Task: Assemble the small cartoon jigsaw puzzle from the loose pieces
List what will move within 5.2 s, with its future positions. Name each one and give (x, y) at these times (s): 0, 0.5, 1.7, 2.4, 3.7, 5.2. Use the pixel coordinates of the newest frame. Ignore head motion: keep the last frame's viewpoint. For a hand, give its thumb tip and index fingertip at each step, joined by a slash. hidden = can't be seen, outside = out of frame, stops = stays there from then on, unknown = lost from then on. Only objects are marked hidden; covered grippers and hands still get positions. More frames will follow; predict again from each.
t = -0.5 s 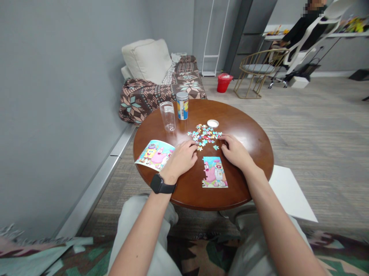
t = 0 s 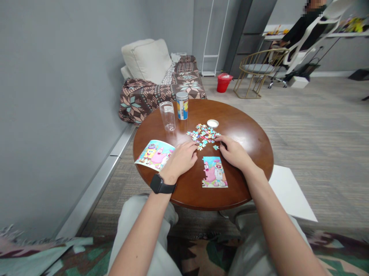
left hand: (194, 152)/(199, 150) (195, 152)/(199, 150) (195, 152)/(199, 148) (195, 152)/(199, 148) (186, 144)/(186, 134) (195, 154)/(187, 151)
right hand: (221, 146)/(212, 141) (228, 142)/(221, 140) (218, 145)/(213, 141) (215, 146)/(211, 141) (220, 142)/(213, 140) (215, 140)/(212, 142)

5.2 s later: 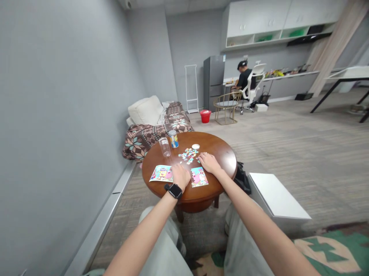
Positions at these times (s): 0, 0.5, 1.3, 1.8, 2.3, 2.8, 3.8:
left hand: (186, 168)/(181, 168) (192, 158)/(190, 156) (188, 161)/(190, 160) (188, 162)/(189, 160) (189, 162)/(193, 159) (189, 162)/(191, 161) (190, 163)/(191, 163)
right hand: (199, 157)/(198, 160) (199, 159)/(197, 161) (199, 161)/(195, 157) (193, 155)/(191, 154) (192, 157)/(190, 156) (194, 158)/(191, 157) (197, 159)/(193, 159)

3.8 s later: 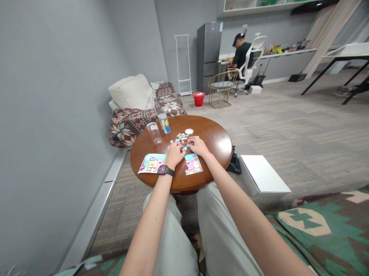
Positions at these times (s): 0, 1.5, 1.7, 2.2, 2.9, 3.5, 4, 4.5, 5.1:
left hand: (183, 150)/(184, 150) (184, 149)/(184, 148) (180, 148)/(182, 146) (175, 148)/(180, 151) (173, 148)/(176, 149) (172, 148)/(175, 145) (176, 146)/(178, 146) stops
right hand: (191, 145)/(186, 145) (195, 146)/(189, 143) (199, 143)/(194, 139) (197, 144)/(193, 141) (197, 143)/(192, 143) (197, 143)/(192, 142) (197, 143)/(192, 142) (194, 147)/(190, 144) (194, 146)/(189, 145)

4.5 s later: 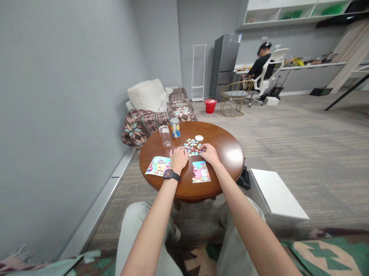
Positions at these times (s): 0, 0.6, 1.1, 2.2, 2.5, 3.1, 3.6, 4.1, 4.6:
left hand: (184, 151)/(187, 152) (184, 151)/(187, 152) (189, 153)/(194, 154) (188, 155)/(193, 154) (189, 155)/(193, 154) (190, 155)/(196, 155) (191, 156)/(195, 154) (194, 151)/(193, 153) (193, 151)/(194, 149)
right hand: (203, 154)/(199, 151) (203, 153)/(198, 152) (202, 154)/(197, 152) (201, 152)/(199, 148) (199, 151)/(198, 150) (200, 149)/(199, 150) (198, 147)/(198, 149) (196, 149)/(195, 152) (196, 150)/(195, 155)

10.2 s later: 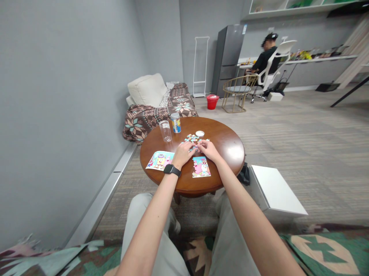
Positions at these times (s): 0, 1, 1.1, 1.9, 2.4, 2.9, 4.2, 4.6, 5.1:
right hand: (197, 146)/(198, 147) (197, 146)/(199, 147) (197, 146)/(199, 147) (197, 146)/(198, 147) (196, 145)/(198, 147) (196, 146)/(198, 147) (204, 145)/(203, 145) stops

